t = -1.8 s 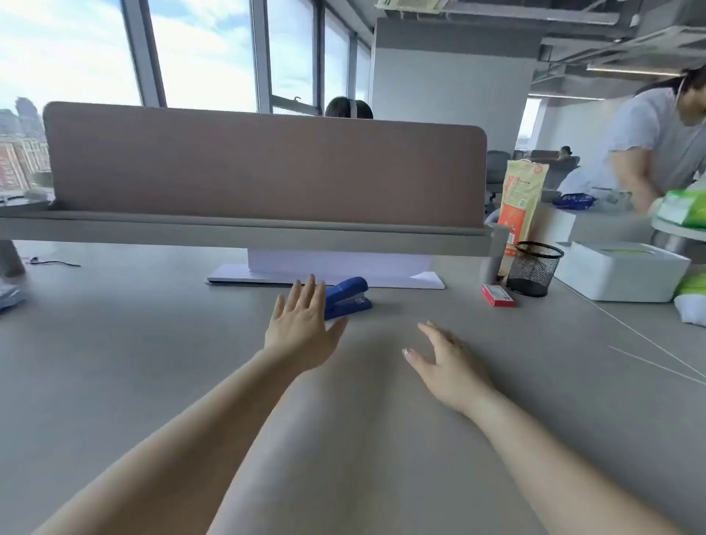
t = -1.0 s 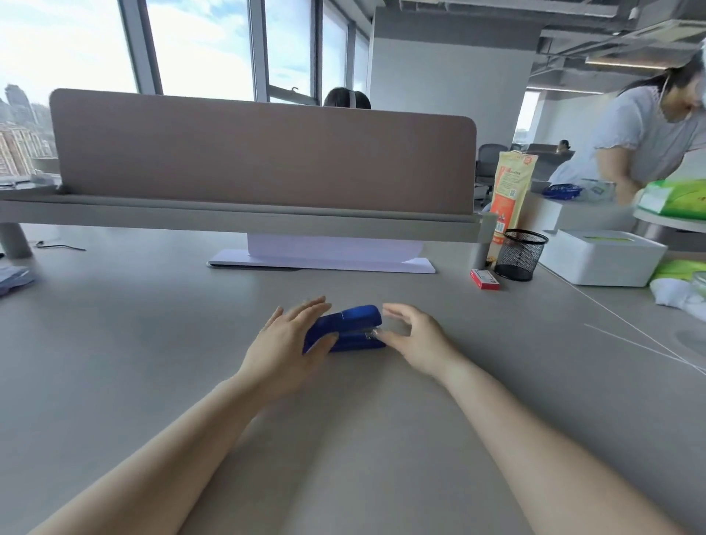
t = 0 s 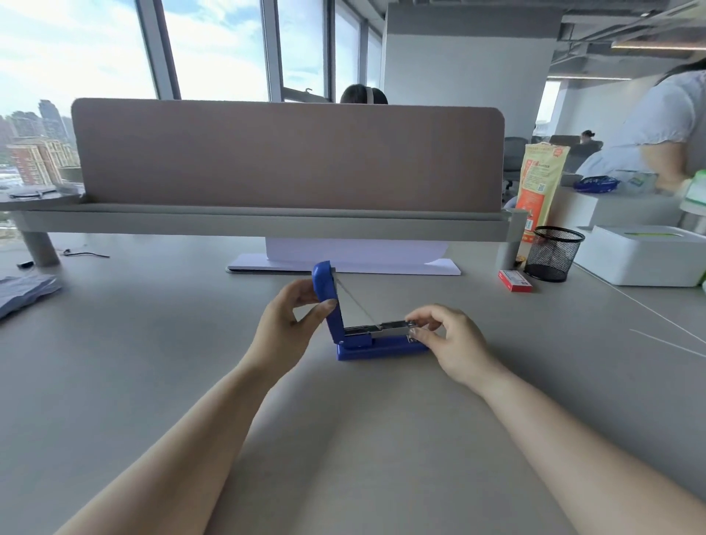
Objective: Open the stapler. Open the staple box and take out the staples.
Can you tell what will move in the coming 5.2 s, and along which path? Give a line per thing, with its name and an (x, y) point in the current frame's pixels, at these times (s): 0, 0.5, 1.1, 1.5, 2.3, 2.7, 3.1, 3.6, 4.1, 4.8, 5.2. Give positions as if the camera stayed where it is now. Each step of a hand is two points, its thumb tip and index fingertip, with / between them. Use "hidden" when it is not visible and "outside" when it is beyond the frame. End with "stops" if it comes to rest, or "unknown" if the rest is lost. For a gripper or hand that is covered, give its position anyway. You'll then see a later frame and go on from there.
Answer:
blue stapler: (367, 340) (361, 335) (358, 335) (348, 334) stops
red and white staple box: (515, 280) (515, 280) (515, 280) (515, 280) (517, 282) (553, 330) (558, 355) (555, 362) (551, 361) (542, 374) (548, 371)
left hand: (331, 301)/(331, 289) (313, 326)/(282, 307) (313, 334)/(281, 310) (494, 371)/(482, 320) (535, 361)/(505, 321) (530, 358)/(506, 330) (539, 369)/(519, 326) (527, 343)/(511, 317) (533, 354)/(520, 322) (541, 375)/(535, 335) (545, 379)/(539, 345)
right hand: (412, 331)/(405, 322) (422, 328)/(413, 317) (422, 329)/(421, 307) (532, 320)/(537, 305) (515, 293)/(515, 280) (558, 347)/(548, 327) (573, 366)/(558, 354) (557, 371)/(567, 336) (556, 377)/(575, 332) (586, 398)/(580, 360) (607, 398)/(592, 359)

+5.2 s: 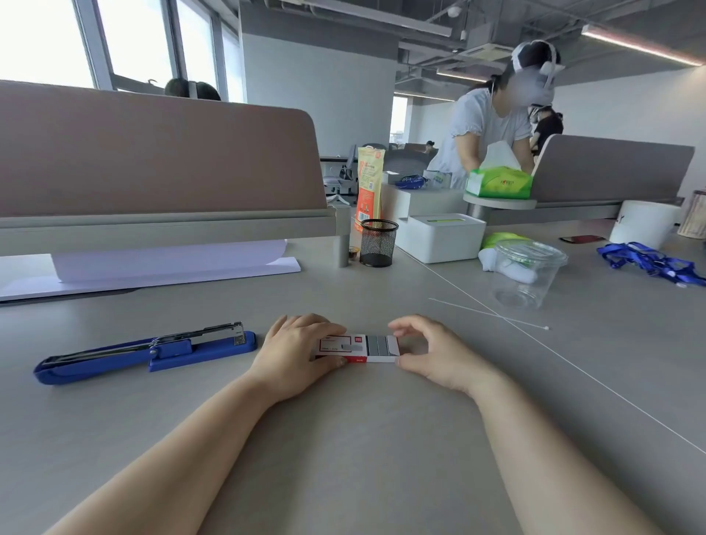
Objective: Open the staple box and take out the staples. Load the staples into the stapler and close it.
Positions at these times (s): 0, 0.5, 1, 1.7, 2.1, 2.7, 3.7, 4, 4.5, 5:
blue stapler: (153, 353) (153, 353) (153, 353) (153, 353) (153, 353) (153, 353) (168, 354) (164, 356) stops
silver strip of staples: hidden (391, 344) (391, 342) (394, 333) (403, 345) (381, 341) (226, 306) (227, 313) (219, 332) (218, 334)
left hand: (346, 355)/(347, 325) (345, 358)/(345, 326) (346, 356)/(346, 325) (345, 351)/(342, 326) (339, 357)/(331, 331) (352, 357)/(338, 327) (170, 345)/(171, 320) (166, 351)/(169, 337) (164, 351)/(168, 335) (160, 348)/(168, 330)
right hand: (397, 359)/(386, 329) (383, 353)/(381, 336) (382, 350)/(378, 334) (396, 326)/(394, 317) (402, 335)/(403, 338) (384, 333)/(383, 335) (223, 310)/(222, 296) (228, 315)/(218, 299) (215, 333)/(198, 300) (218, 335)/(202, 304)

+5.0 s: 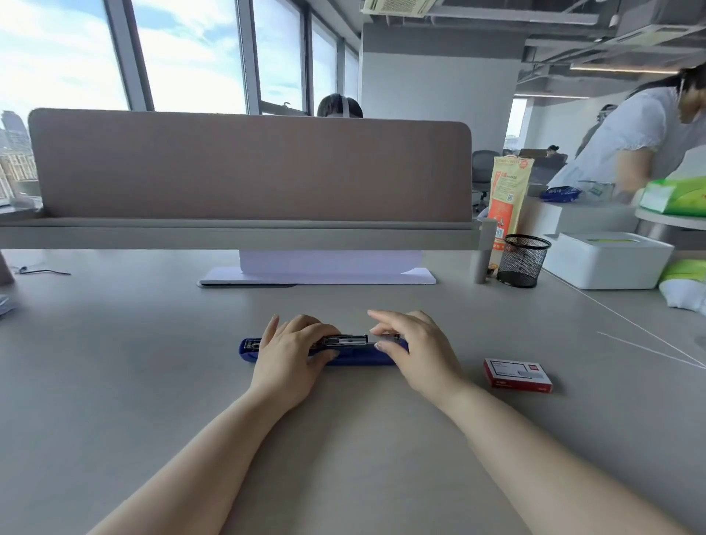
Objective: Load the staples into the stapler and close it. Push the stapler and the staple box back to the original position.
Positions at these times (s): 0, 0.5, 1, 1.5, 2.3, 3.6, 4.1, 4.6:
blue stapler: (330, 351) (331, 351) (325, 352) (330, 349) (364, 344) (366, 343) (366, 346) (366, 311)
red and white staple box: (517, 375) (517, 375) (517, 375) (517, 375) (517, 375) (517, 375) (515, 376) (450, 321)
left hand: (332, 342)/(338, 327) (331, 338)/(334, 321) (312, 347)/(277, 301) (279, 333)/(224, 284) (367, 360)/(357, 309) (367, 366)/(358, 313) (381, 372)/(366, 320) (384, 330)/(369, 294)
right hand: (381, 339)/(370, 308) (370, 351)/(365, 336) (377, 354)/(382, 323) (392, 346)/(392, 343) (415, 342)/(393, 303) (393, 346)/(399, 313) (510, 397)/(502, 379) (440, 339)/(442, 316)

